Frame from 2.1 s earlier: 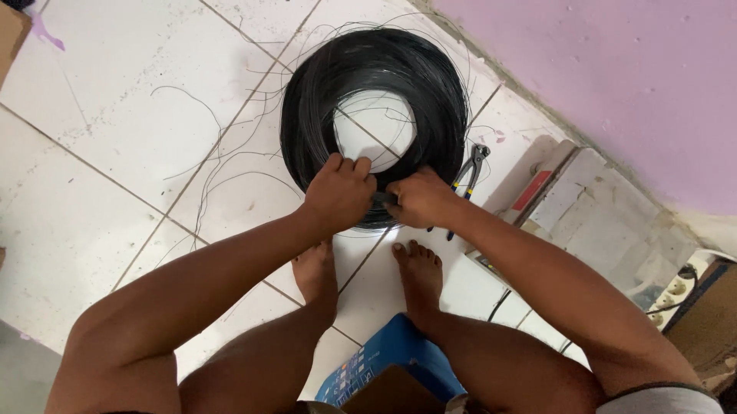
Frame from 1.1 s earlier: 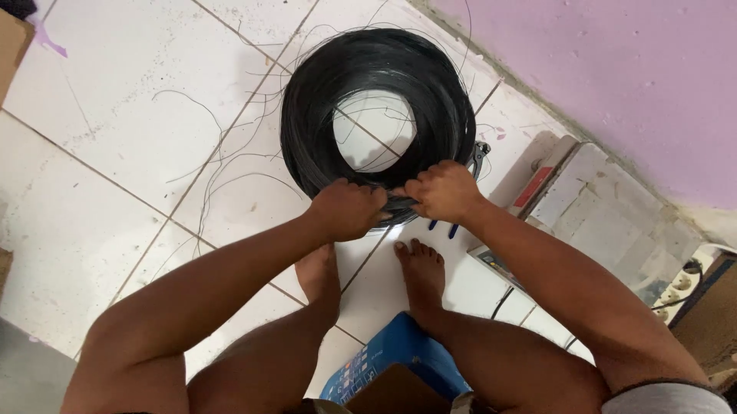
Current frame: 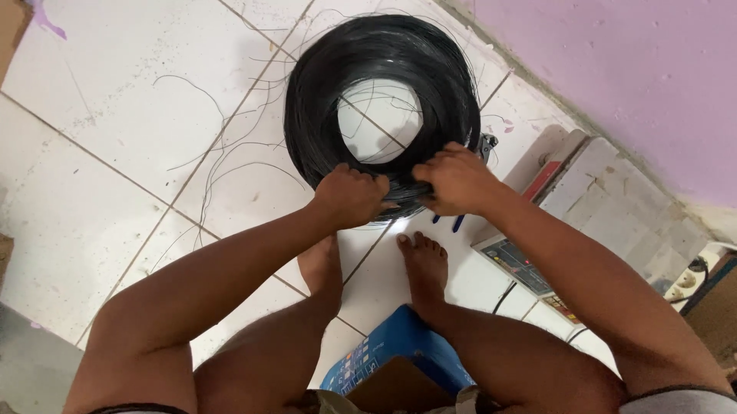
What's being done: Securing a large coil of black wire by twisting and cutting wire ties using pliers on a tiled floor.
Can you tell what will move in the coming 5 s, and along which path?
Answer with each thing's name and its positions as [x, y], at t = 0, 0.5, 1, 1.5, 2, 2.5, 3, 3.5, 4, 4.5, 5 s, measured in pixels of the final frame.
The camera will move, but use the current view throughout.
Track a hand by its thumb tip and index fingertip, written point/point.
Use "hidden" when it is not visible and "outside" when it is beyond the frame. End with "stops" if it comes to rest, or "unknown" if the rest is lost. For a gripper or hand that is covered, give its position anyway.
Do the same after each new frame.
left hand: [384, 203]/[372, 185] [368, 180]/[365, 176] [390, 244]/[392, 237] [334, 191]/[382, 138] [354, 200]/[365, 181] [361, 195]/[367, 185] [373, 193]/[384, 176] [381, 198]/[389, 188] [384, 202]/[367, 193] [398, 182]/[386, 166] [430, 169]/[417, 153]
right hand: [422, 200]/[420, 181] [415, 204]/[427, 196] [404, 206]/[412, 198] [419, 202]/[418, 190] [430, 204]/[431, 186] [401, 214]/[396, 201] [421, 190]/[426, 193] [404, 190]/[404, 183] [408, 184]/[406, 185] [425, 175]/[423, 172] [478, 187]/[456, 163]

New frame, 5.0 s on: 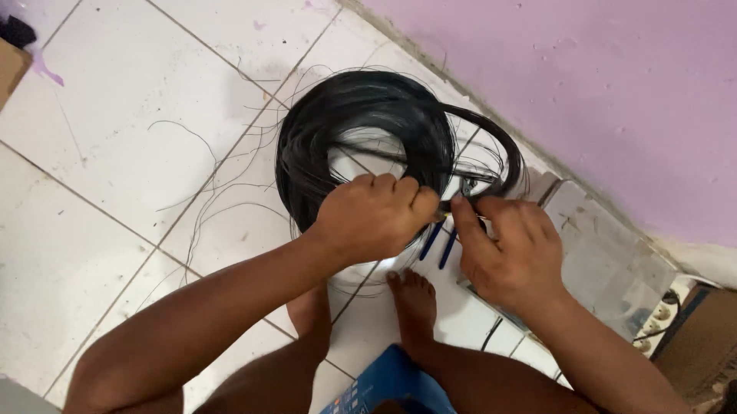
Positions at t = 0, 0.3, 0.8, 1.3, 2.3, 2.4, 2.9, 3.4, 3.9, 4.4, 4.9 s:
left hand: [426, 204]/[413, 189] [408, 194]/[397, 182] [410, 195]/[400, 173] [387, 234]/[377, 223] [388, 214]/[377, 206] [390, 216]/[380, 203] [391, 217]/[390, 180] [403, 223]/[400, 208] [399, 221]/[402, 220] [398, 216]/[400, 219] [393, 219]/[392, 197]
right hand: [472, 222]/[451, 199] [434, 221]/[423, 217] [422, 200]/[432, 196] [399, 241]/[399, 219] [406, 223]/[409, 218] [407, 218]/[411, 215] [403, 220]/[408, 215] [401, 223]/[409, 218] [404, 218]/[407, 214] [402, 217]/[406, 213] [400, 222]/[410, 218]

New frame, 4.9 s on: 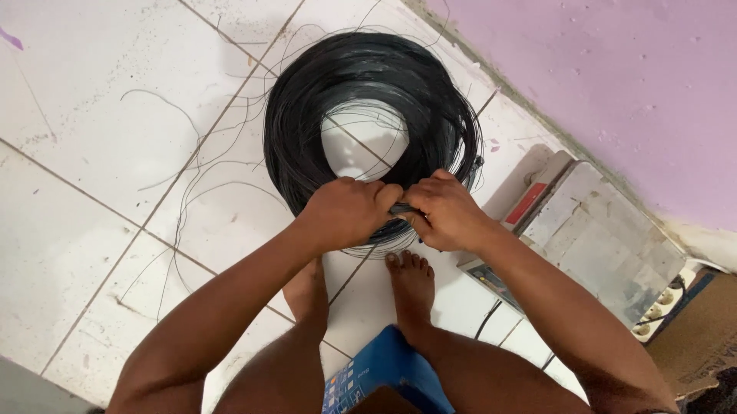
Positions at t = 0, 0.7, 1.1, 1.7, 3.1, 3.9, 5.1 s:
left hand: [391, 213]/[390, 190] [377, 219]/[369, 211] [387, 198]/[377, 201] [392, 220]/[394, 206] [395, 236]/[383, 225] [396, 229]/[387, 209] [392, 226]/[386, 213]

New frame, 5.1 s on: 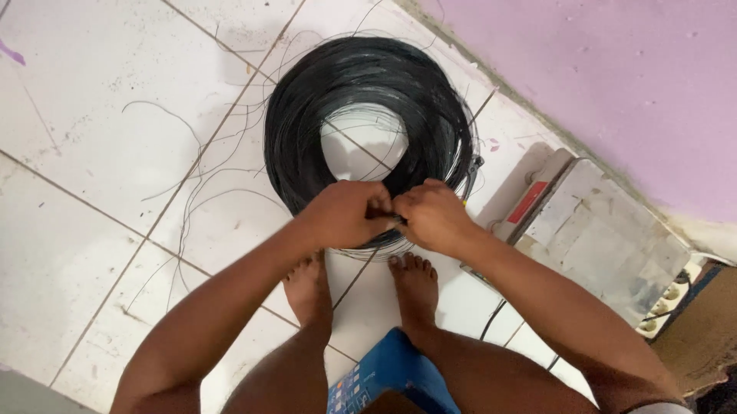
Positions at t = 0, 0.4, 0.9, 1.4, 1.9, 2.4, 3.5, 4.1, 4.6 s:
left hand: [391, 225]/[385, 211] [388, 232]/[382, 219] [371, 247]/[365, 229] [349, 247]/[336, 244] [381, 251]/[379, 233] [365, 230]/[369, 217] [351, 202]/[359, 198] [365, 236]/[366, 208] [368, 229]/[364, 216]
right hand: [394, 225]/[400, 212] [398, 231]/[398, 213] [405, 251]/[391, 209] [443, 241]/[412, 171] [407, 210]/[412, 206] [403, 215]/[417, 205] [385, 219]/[387, 188] [388, 224]/[389, 190] [385, 231]/[385, 185]

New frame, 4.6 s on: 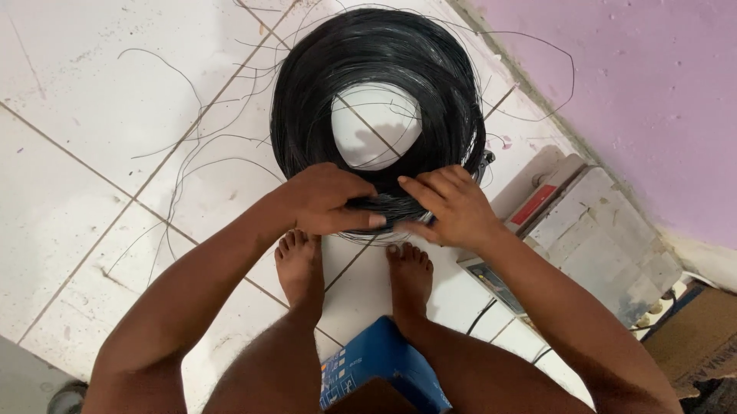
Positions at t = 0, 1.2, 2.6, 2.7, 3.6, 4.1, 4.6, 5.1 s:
large coil of black wire: [378, 121] [374, 121] [379, 117] [378, 115] [371, 131] [372, 134] [378, 130] [371, 148]
left hand: [378, 224]/[372, 208] [360, 219]/[364, 206] [368, 211]/[375, 195] [371, 209]/[374, 195] [384, 203]/[384, 195] [388, 200]/[372, 201] [387, 187]/[392, 181] [398, 188]/[391, 171]
right hand: [394, 227]/[398, 179] [388, 221]/[402, 216] [381, 222]/[385, 203] [384, 219]/[389, 205] [377, 210]/[386, 199] [383, 196]/[386, 198] [390, 165]/[382, 163] [406, 186]/[391, 141]

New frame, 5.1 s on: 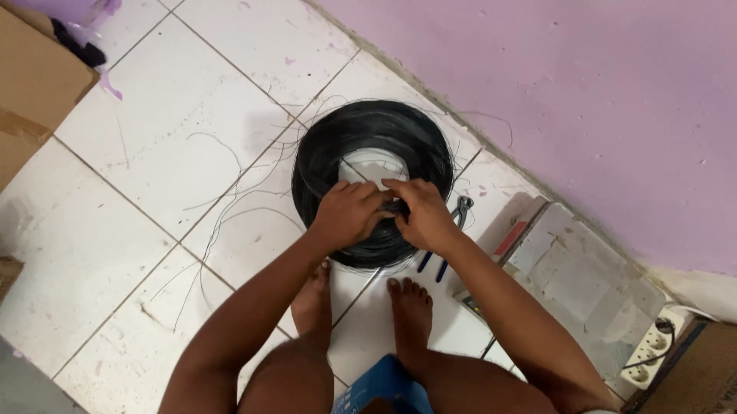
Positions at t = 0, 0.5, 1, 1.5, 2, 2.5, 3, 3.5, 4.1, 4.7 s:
left hand: [392, 210]/[387, 198] [383, 199]/[384, 189] [374, 223]/[381, 209] [381, 208]/[381, 195] [382, 211]/[379, 201] [377, 212]/[367, 228] [384, 229]/[383, 209] [367, 230]/[370, 219] [373, 273]/[361, 258] [402, 245]/[396, 259]
right hand: [401, 215]/[387, 180] [382, 211]/[382, 182] [384, 208]/[380, 202] [380, 208]/[387, 206] [391, 213]/[386, 200] [389, 215]/[379, 207] [384, 216]/[383, 211] [396, 251]/[401, 182] [402, 231]/[401, 223] [412, 229]/[406, 209]

